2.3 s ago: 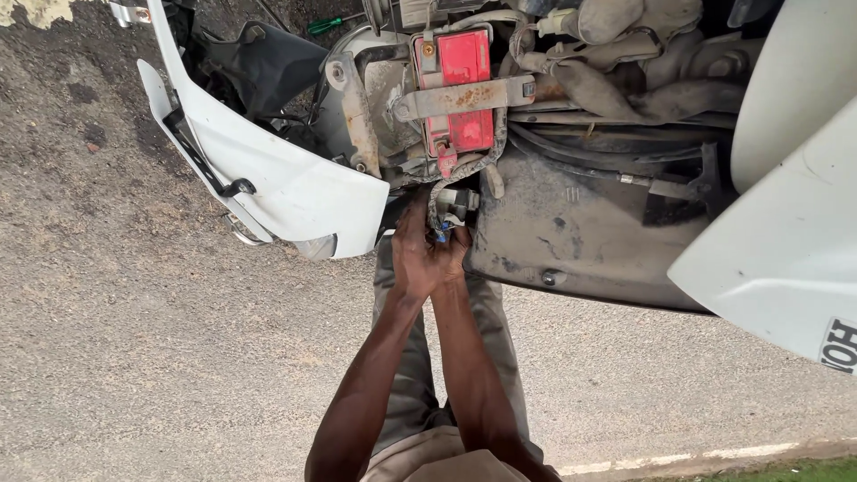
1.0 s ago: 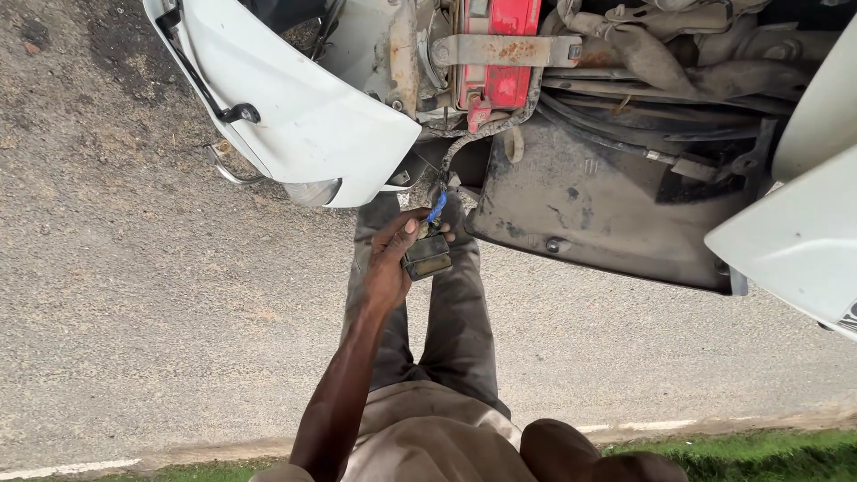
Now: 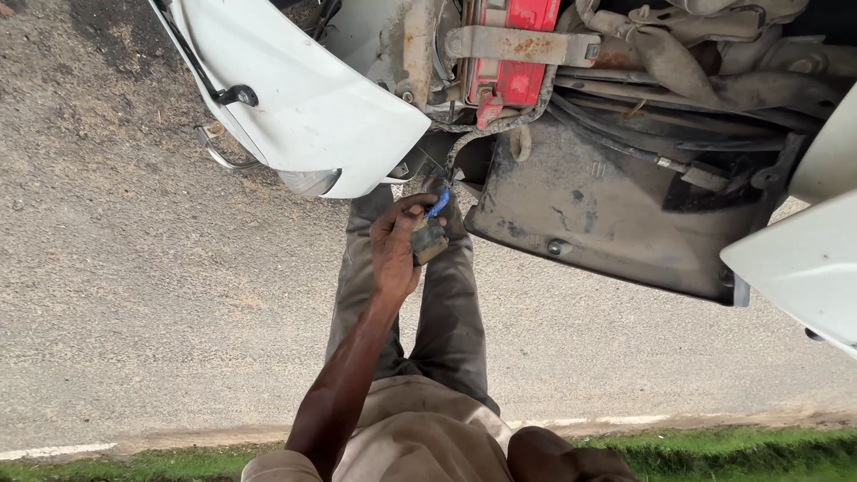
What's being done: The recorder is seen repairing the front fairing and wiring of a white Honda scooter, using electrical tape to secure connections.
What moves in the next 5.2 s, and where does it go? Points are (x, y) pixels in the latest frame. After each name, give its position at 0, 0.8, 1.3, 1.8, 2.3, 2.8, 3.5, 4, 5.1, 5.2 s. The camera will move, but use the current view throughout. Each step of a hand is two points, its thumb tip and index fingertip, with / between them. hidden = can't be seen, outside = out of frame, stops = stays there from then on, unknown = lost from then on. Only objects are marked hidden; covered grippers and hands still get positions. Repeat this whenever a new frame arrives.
starter relay with blue-taped wires: (427, 237) (443, 205) (461, 183) (470, 165) (469, 159) (471, 154) (467, 158) (463, 156) (462, 169) (462, 171)
blue electrical tape roll: hidden (433, 257) (437, 221) (441, 184) (441, 175) hidden hidden hidden (443, 185) (443, 186)
left hand: (409, 213)/(427, 204) (422, 189)/(425, 171) (456, 204)/(457, 153) (463, 197)/(449, 144) (466, 187)/(456, 141) (460, 181)/(442, 133) (458, 181)/(446, 137) (458, 176)/(448, 146) (446, 166)/(442, 174) (444, 164)/(441, 173)

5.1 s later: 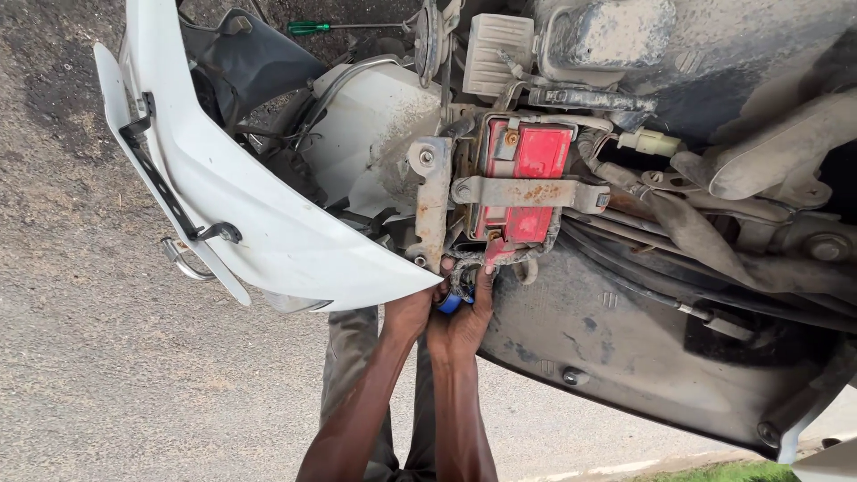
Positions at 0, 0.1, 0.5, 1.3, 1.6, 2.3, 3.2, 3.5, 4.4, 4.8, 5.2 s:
starter relay with blue-taped wires: (465, 278) (465, 281) (466, 278) (470, 281) (478, 283) hidden hidden hidden (466, 269) (491, 274) (491, 274)
blue electrical tape roll: (449, 303) (449, 304) (449, 303) (450, 305) (452, 304) (447, 306) (455, 305) (452, 302) (452, 298) (443, 475) (563, 451)
left hand: (445, 270)/(441, 278) (443, 270)/(440, 278) (447, 265)/(441, 284) (445, 279)/(446, 283) (451, 284)/(450, 281) (458, 280)/(450, 274) (457, 279)/(456, 283) (458, 274)/(453, 276) (443, 243)/(441, 239) (427, 392)/(427, 380) (358, 397)/(360, 397)
right hand: (490, 270)/(470, 262) (488, 270)/(469, 262) (494, 279)/(470, 264) (495, 278)/(477, 255) (492, 275)/(472, 256) (487, 275)/(470, 258) (488, 268)/(476, 251) (485, 265)/(472, 248) (491, 261)/(473, 238) (437, 467)/(440, 405) (558, 445)/(573, 427)

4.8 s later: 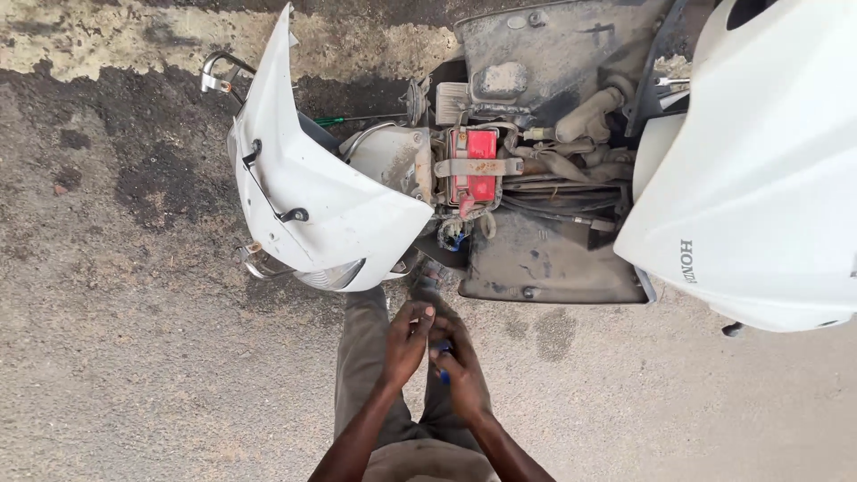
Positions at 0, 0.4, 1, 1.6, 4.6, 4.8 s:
blue electrical tape roll: (443, 361) (542, 382) hidden hidden hidden hidden
left hand: (427, 309)/(428, 309) (378, 345)/(379, 349) (420, 460)/(413, 456) (589, 447)/(581, 442) (772, 244)/(727, 240) (806, 262)/(756, 261)
right hand: (437, 348)/(437, 319) (535, 373)/(547, 367) (561, 247)/(568, 232) (647, 344)/(660, 340) (594, 153)/(603, 67) (623, 103)/(649, 18)

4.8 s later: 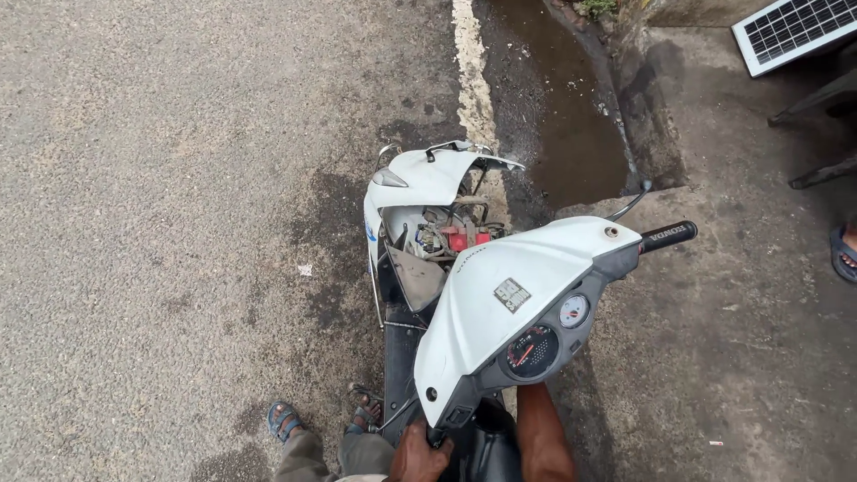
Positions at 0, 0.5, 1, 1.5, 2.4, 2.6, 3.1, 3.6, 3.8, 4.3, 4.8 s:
left hand: (446, 439)/(436, 416) (439, 459)/(397, 398) (446, 460)/(408, 415) (441, 457)/(406, 414) (444, 456)/(406, 409) (445, 458)/(405, 410) (443, 456)/(406, 408) (442, 457)/(405, 407) (440, 456)/(403, 405) (440, 461)/(404, 404) (434, 464)/(403, 403)
right hand: (524, 261)/(562, 248) (602, 292)/(655, 250) (634, 280)/(635, 238) (639, 281)/(635, 239) (635, 263)/(637, 235) (636, 268)/(657, 256) (630, 262)/(639, 242) (632, 262)/(638, 243) (630, 263)/(636, 243) (637, 263)/(647, 245) (661, 271)/(663, 254)

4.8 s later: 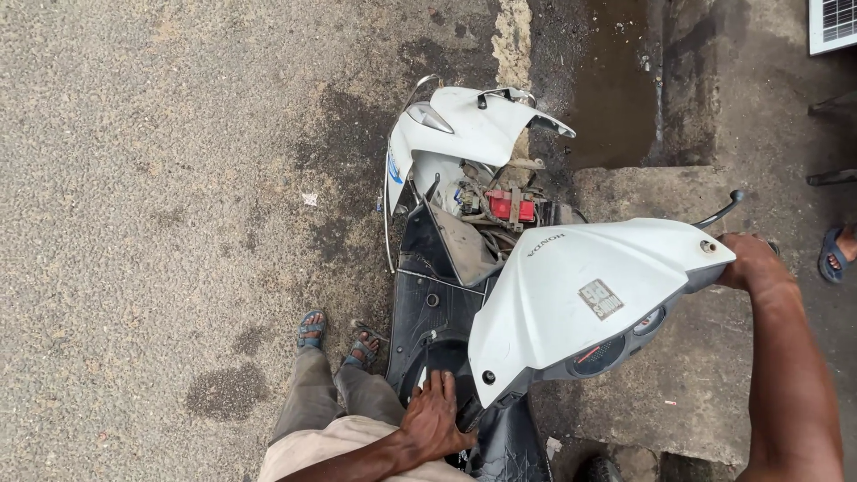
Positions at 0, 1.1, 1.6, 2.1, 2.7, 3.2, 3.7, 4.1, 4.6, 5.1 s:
white scooter front fairing: (473, 125) (473, 125) (490, 123) (485, 132) (475, 95) (460, 97) (455, 101) (460, 89) (453, 87) (452, 86)
left hand: (475, 438)/(441, 373) (315, 220)/(310, 216) (460, 114)/(454, 109) (491, 109)/(484, 101) (449, 67)/(457, 71) (427, 56)/(435, 62) (419, 55)/(428, 60) (433, 53)/(446, 57) (433, 51)/(444, 54) (423, 45)/(431, 51)
right hand: (713, 274)/(718, 256) (707, 288)/(712, 283) (689, 336)/(696, 318) unknown

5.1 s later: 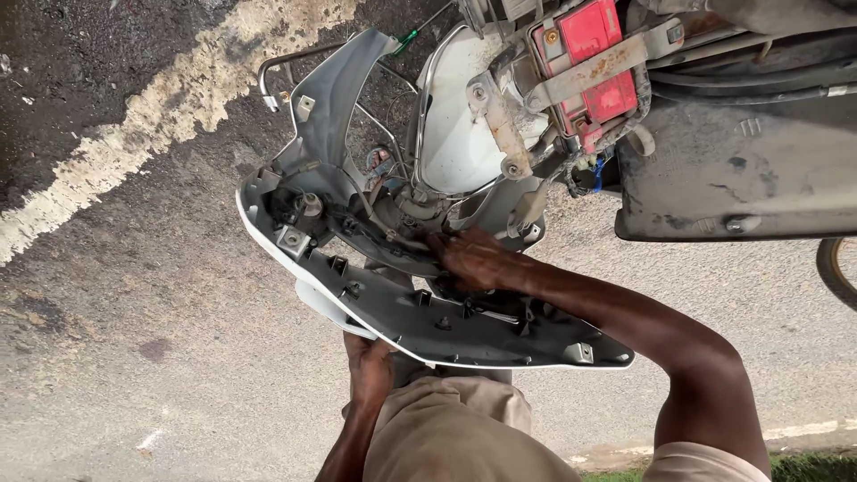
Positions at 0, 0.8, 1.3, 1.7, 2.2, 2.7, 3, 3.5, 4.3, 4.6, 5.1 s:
white scooter front fairing: (395, 261) (420, 255) (399, 239) (407, 237) (387, 229) (388, 222) (393, 221) (409, 228) (417, 248) (426, 245) (424, 245)
left hand: (391, 335)/(381, 315) (404, 340)/(386, 310) (367, 315)/(364, 292) (376, 317)/(377, 298) (335, 300)/(336, 284) (345, 304)/(344, 289) (345, 295)/(346, 280) (376, 299)/(373, 287) (382, 296)/(379, 266) (387, 297)/(384, 266) (381, 302)/(377, 262)
right hand: (458, 280)/(435, 233) (462, 303)/(445, 249) (439, 290)/(430, 232) (437, 285)/(426, 223) (422, 278)/(411, 215) (425, 262)/(416, 212) (419, 256)/(417, 209) (436, 202)/(448, 187) (469, 132)/(460, 133) (465, 174)/(463, 161) (530, 278)/(527, 251)

